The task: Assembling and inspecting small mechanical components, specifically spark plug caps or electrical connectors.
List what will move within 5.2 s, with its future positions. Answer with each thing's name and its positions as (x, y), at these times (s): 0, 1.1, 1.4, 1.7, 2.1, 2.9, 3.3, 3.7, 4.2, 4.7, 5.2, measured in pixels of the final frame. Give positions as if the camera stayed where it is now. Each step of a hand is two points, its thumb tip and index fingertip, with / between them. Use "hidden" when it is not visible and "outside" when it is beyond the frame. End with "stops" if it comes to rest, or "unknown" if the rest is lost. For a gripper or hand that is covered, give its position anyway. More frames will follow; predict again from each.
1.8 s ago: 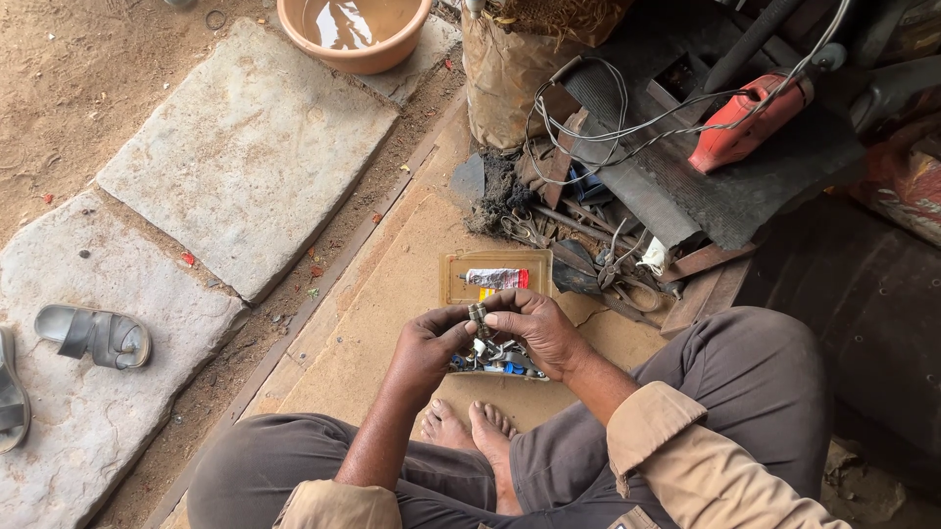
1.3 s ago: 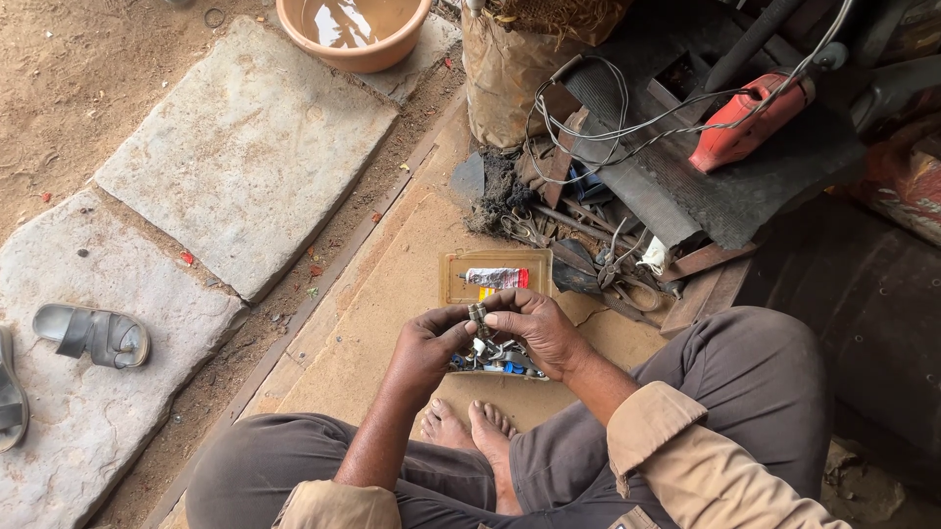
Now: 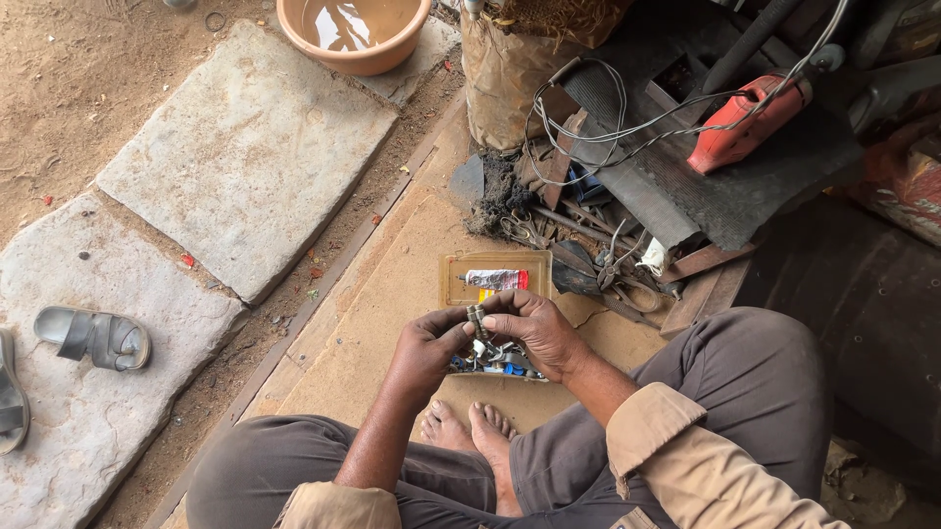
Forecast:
small threaded metal valve stem: (472, 316) (472, 316) (472, 316) (470, 315) (471, 315) (456, 306) (455, 305) (455, 304) (458, 304) (459, 303) (432, 299)
small threaded metal valve stem: (479, 317) (479, 319) (479, 319) (479, 318) (478, 316) (487, 303) (489, 302) stops
left hand: (471, 326)/(476, 314) (472, 328)/(477, 314) (472, 326)/(476, 314) (471, 326)/(475, 314) (471, 326)/(476, 312) (458, 316)/(460, 308) (456, 318)/(460, 299) (457, 319)/(457, 296) (462, 319)/(459, 296) (464, 322)/(459, 294) (436, 309)/(433, 287)
right hand: (491, 318)/(483, 308) (492, 318)/(483, 309) (492, 317)/(483, 307) (491, 318)/(484, 307) (491, 318)/(483, 307) (497, 312)/(488, 293) (499, 312)/(489, 286) (498, 309)/(491, 286) (498, 309)/(495, 285) (498, 310)/(494, 285) (500, 312)/(496, 294)

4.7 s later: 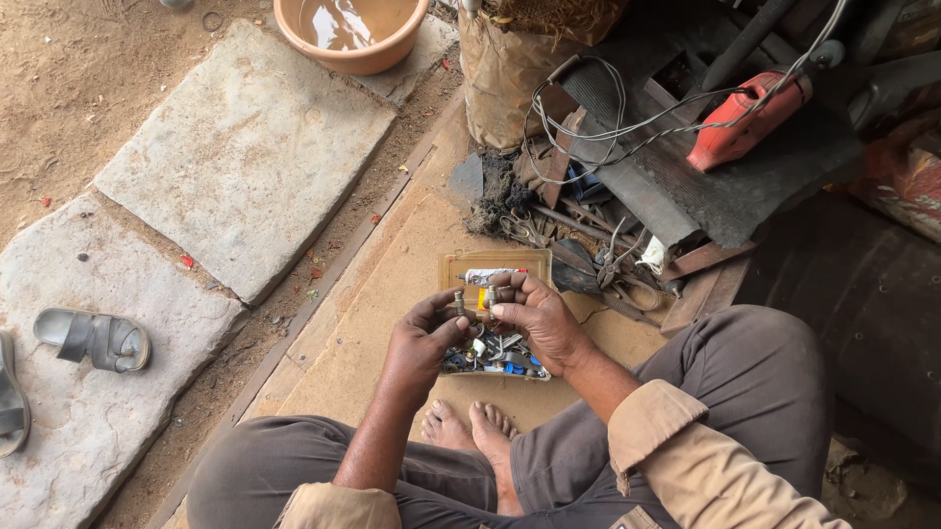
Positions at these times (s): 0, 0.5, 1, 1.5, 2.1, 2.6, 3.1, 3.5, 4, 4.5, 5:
small threaded metal valve stem: (459, 301) (432, 297) (427, 331) hidden hidden (324, 301) (339, 296) (343, 293) (345, 294) stops
left hand: (464, 320)/(458, 293) (436, 307)/(432, 286) (412, 297)/(441, 311) (333, 277)/(348, 292) (331, 279)/(343, 290) (336, 281)/(344, 288) (358, 281)/(360, 280) (360, 278)/(362, 277) stops
right hand: (498, 309)/(494, 283) (500, 311)/(495, 292) (466, 341)/(451, 322) (490, 326)/(484, 318) (501, 368)/(495, 367) (507, 362)/(481, 338) (506, 336)/(501, 329) (499, 365)/(490, 368) (495, 347)/(482, 337) (466, 344)/(453, 327) (496, 359)/(493, 355)

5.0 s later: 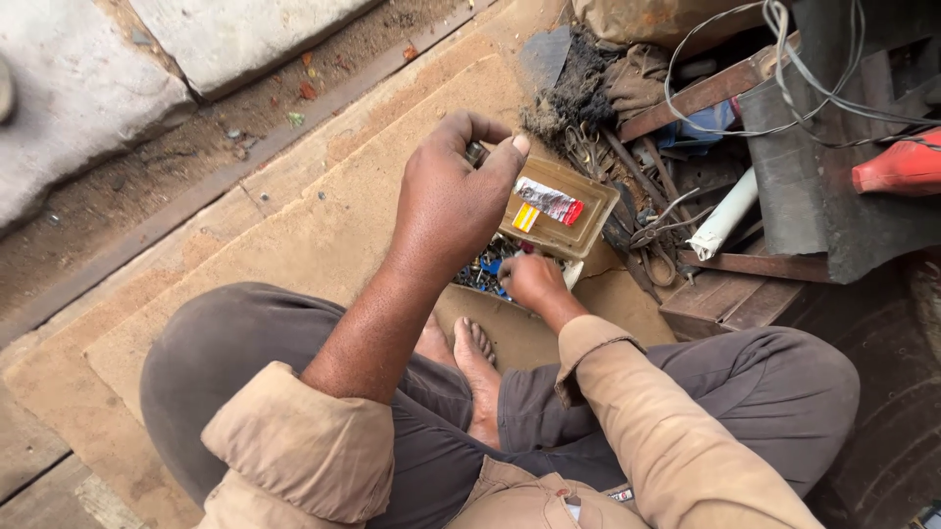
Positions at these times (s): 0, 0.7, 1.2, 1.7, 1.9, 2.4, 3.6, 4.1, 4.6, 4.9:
small threaded metal valve stem: (476, 151) (497, 175) (489, 168) (480, 161) (481, 158) (482, 154) stops
left hand: (518, 141)/(497, 141) (529, 167)/(510, 170) (520, 158)/(500, 157) (523, 154)/(498, 153) (523, 148)/(501, 149) (524, 145)/(502, 147) stops
right hand: (506, 280)/(501, 275) (504, 299)/(486, 287) (508, 282)/(481, 277) (500, 279)/(491, 253) (501, 290)/(482, 287) (496, 285)/(482, 281) (499, 284)/(484, 277) (488, 265)/(481, 235) (498, 283)/(469, 254) (495, 261)/(484, 243)

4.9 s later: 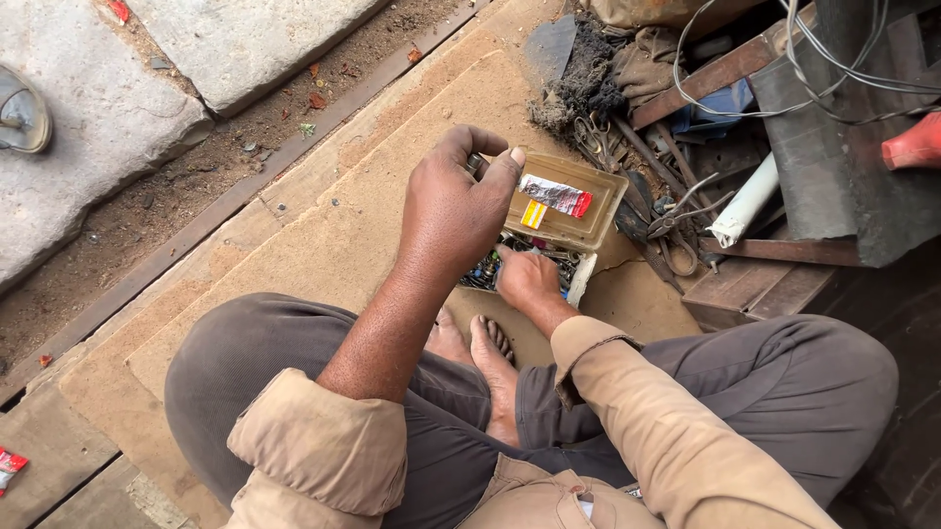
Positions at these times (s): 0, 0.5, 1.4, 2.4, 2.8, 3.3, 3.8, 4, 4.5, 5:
small threaded metal valve stem: (476, 165) (479, 162) (483, 167) hidden hidden (553, 246) (548, 245) (548, 246) (551, 247) (534, 230)
thin metal valve pin: hidden hidden (507, 259) (637, 241) (609, 238) (589, 241) (580, 245) (577, 246) (571, 245) (598, 242)
left hand: (516, 155)/(496, 154) (520, 151)/(502, 150) (522, 160)/(502, 159) (565, 264)/(576, 232) (554, 258)/(555, 236) (556, 255)/(557, 239) (558, 261)/(557, 240) (558, 260)/(557, 241) (561, 263)/(561, 244) (543, 237)/(540, 213)
right hand: (508, 266)/(497, 248) (489, 257)/(496, 255) (506, 268)/(514, 261) (655, 248)/(630, 243) (626, 248)/(616, 230) (607, 252)/(595, 232) (594, 257)/(580, 239) (590, 256)/(577, 241) (592, 248)/(574, 245) (623, 235)/(596, 246)

